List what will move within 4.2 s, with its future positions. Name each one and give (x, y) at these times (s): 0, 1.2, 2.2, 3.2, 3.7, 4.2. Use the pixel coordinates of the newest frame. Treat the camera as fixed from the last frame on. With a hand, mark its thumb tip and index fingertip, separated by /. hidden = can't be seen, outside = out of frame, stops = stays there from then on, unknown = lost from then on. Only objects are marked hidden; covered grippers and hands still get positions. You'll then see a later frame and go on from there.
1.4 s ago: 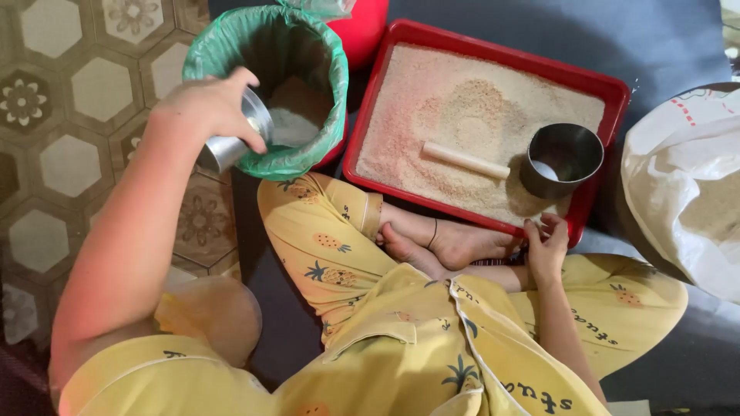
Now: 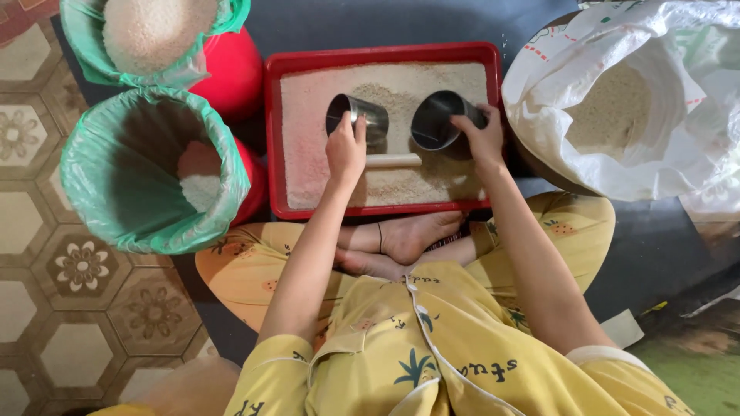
small steel cup: (358, 120) (380, 120) (381, 134) (381, 134) (381, 134) (365, 129)
large dark metal cup: (446, 122) (450, 149) (413, 78) (460, 132) stops
pale wooden rolling stick: (384, 161) (384, 161) (384, 161) (377, 105) (386, 171) (381, 172)
left hand: (364, 119)/(354, 115) (400, 135)/(395, 133) (373, 180)/(371, 165) (382, 112)/(378, 99) (399, 166)/(383, 143) (395, 145)/(342, 106)
right hand: (449, 114)/(477, 103) (459, 147)/(486, 140) (407, 122)/(404, 85) (478, 175)/(482, 171) (459, 184)/(466, 180) (457, 186)/(465, 179)

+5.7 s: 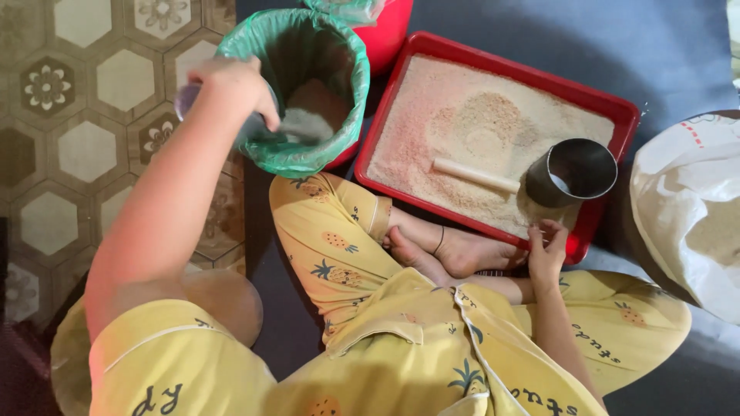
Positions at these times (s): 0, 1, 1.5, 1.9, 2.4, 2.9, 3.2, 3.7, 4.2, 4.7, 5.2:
small steel cup: (220, 110) (480, 122) (464, 124) (482, 143) (489, 114) (492, 138) stops
large dark metal cup: (571, 173) (569, 171) (558, 153) (558, 156) (564, 178) (583, 176) (580, 122) (571, 111) (560, 177) (577, 190) (576, 189)
pale wooden rolling stick: (476, 176) (476, 176) (476, 176) (476, 176) (476, 176) (476, 176) (476, 176) (476, 176) (480, 183) (499, 122) (480, 179)
left hand: (267, 127)/(244, 67) (494, 129)/(474, 107) (477, 133)/(466, 131) (503, 157)/(492, 154) (510, 123)/(499, 119) (504, 165)/(501, 157) (481, 167)/(486, 153) (468, 186)/(472, 171) (476, 186)/(483, 170) (493, 130)/(496, 115) (501, 168)/(494, 111)
right hand: (534, 231)/(545, 222) (600, 169)/(599, 181) (546, 155)/(596, 144) (520, 173)/(570, 148) (556, 185)/(600, 183) (554, 189)/(620, 177) (538, 158)/(589, 126) (529, 156)/(562, 121) (580, 188)/(597, 197) (589, 208)/(597, 214) (588, 213)/(595, 215)

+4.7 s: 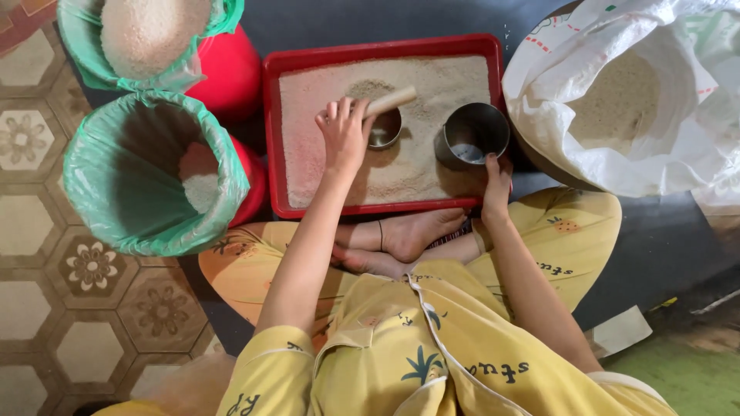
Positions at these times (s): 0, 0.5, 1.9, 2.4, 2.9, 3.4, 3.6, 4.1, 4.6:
small steel cup: (383, 127) (379, 125) (135, 240) (144, 208) (148, 202) (364, 115) (357, 122) (379, 129) (379, 110)
large dark metal cup: (473, 136) (474, 135) (470, 143) (469, 143) (468, 143) (440, 117) (447, 120) (441, 118) (460, 123)
pale wooden rolling stick: (378, 106) (389, 163) stops
left hand: (376, 116)/(371, 101) (400, 146)/(363, 101) (168, 239)/(104, 187) (171, 222)/(122, 162) (176, 209)/(110, 129) (377, 113)/(359, 110) (370, 119)/(362, 123) (390, 127)/(385, 130) (397, 126)/(397, 117)
right hand: (487, 149)/(501, 149) (490, 153)/(501, 150) (506, 160)/(500, 155) (504, 161)/(500, 153) (493, 161)/(490, 160) (437, 130)/(476, 114) (425, 137)/(471, 101) (418, 139)/(460, 105) (464, 135)/(500, 120)

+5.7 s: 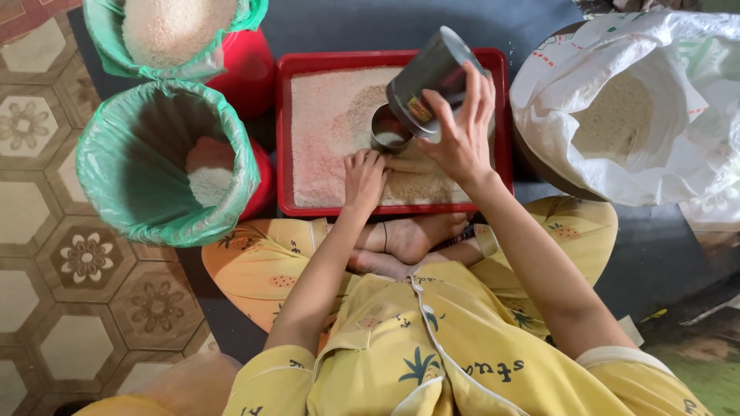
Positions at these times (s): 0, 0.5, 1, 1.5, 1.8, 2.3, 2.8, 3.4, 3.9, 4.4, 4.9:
small steel cup: (391, 128) (391, 128) (391, 128) (389, 125) (366, 133) (148, 272) (152, 214) (176, 165) (346, 137) (373, 131) (372, 129)
large dark metal cup: (434, 83) (466, 131) stops
pale wooden rolling stick: (395, 165) (380, 139) (399, 135) (399, 165) stops
left hand: (389, 169)/(386, 155) (376, 150)/(373, 134) (393, 142)/(393, 129) (411, 146)/(374, 102) (390, 152)/(334, 108) (157, 264)/(70, 261) (185, 224)/(125, 177) (199, 192)/(163, 127) (370, 150)/(327, 112) (393, 137)/(375, 128) (390, 133)/(375, 129)
right hand: (422, 134)/(426, 92) (473, 135)/(498, 141) (467, 183)/(481, 175) (459, 185)/(473, 176) (461, 189)/(474, 180) (458, 192)/(473, 179) (457, 192)/(474, 177) (460, 193)/(473, 178) (465, 184)/(480, 172) (442, 208)/(445, 205) (448, 211)/(449, 206)

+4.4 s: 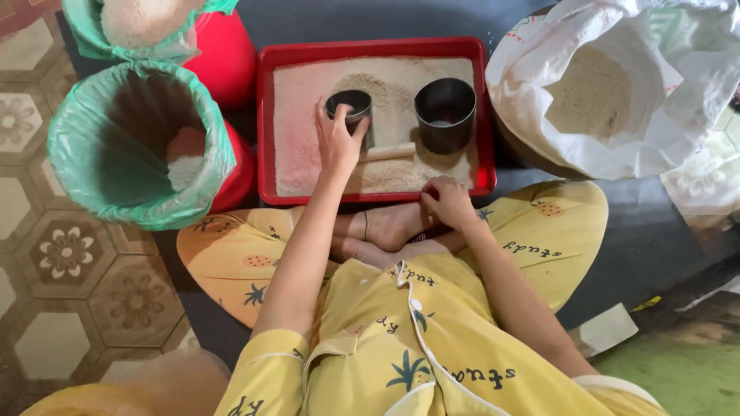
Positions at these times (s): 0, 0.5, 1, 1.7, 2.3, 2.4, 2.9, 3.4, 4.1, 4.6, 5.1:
small steel cup: (350, 116) (351, 113) (349, 109) (348, 111) (342, 109) (344, 110) (338, 81) (369, 99) stops
large dark metal cup: (445, 114) (445, 114) (445, 114) (430, 99) (420, 88) (412, 91) (425, 77) (404, 43) (428, 71) (438, 107) (438, 107)
pale wooden rolling stick: (380, 154) (380, 154) (380, 154) (380, 154) (380, 154) (380, 154) (380, 154) (380, 154) (372, 145) (378, 85) (377, 113)
left hand: (371, 121)/(353, 113) (368, 118)/(353, 114) (367, 125)/(352, 120) (367, 122)/(357, 125) (356, 107)/(344, 107) (361, 107)/(346, 106) (360, 88)/(351, 84) (389, 122)/(383, 115) (381, 148)/(376, 137) (380, 89)/(377, 73) (380, 115)/(380, 100)
right hand: (422, 194)/(426, 192) (428, 197)/(429, 192) (430, 175)/(432, 177) (429, 105)/(463, 90) (396, 115)/(429, 76) (392, 113)/(426, 78) (418, 87)/(456, 65) (398, 92)/(406, 34) (414, 86)/(459, 60) (452, 131)/(460, 132) (425, 167)/(432, 164)

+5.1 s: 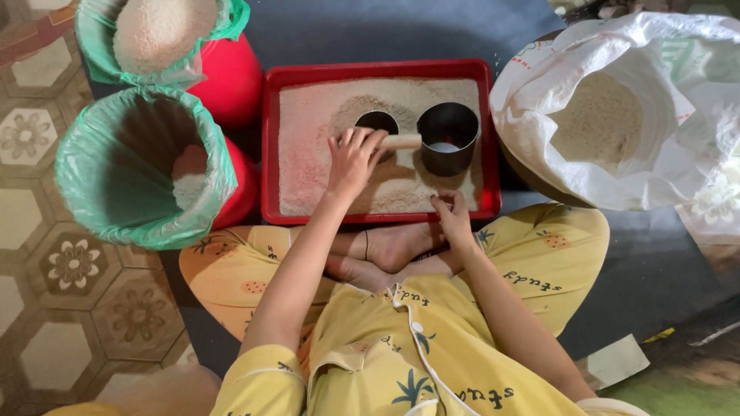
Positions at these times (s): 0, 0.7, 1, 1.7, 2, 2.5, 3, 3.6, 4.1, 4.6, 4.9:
small steel cup: (377, 131) (377, 131) (375, 137) (96, 237) (105, 249) (125, 194) (124, 186) (349, 132) (342, 137) (377, 148) (366, 129)
large dark metal cup: (447, 138) (447, 138) (447, 138) (447, 138) (447, 138) (447, 138) (447, 138) (437, 136) (443, 121) (436, 133) (441, 147)
pale wooden rolling stick: (385, 142) (383, 170) (381, 177) stops
left hand: (388, 147)/(388, 132) (399, 164)/(395, 158) (399, 152)/(366, 111) (128, 218)/outside (143, 217)/(47, 187) (157, 199)/(129, 145) (160, 187)/(116, 130) (355, 125)/(352, 129) (348, 133)/(342, 135) (387, 146)/(379, 144) (362, 121)/(350, 120)
right hand: (433, 197)/(440, 193) (430, 198)/(437, 194) (429, 199)/(436, 196) (431, 203)/(435, 196) (430, 203)/(433, 196) (432, 204)/(436, 197) (434, 205)/(437, 196) (439, 136)/(467, 130) (414, 139)/(453, 106) (416, 147)/(451, 118) (450, 153)/(476, 142)

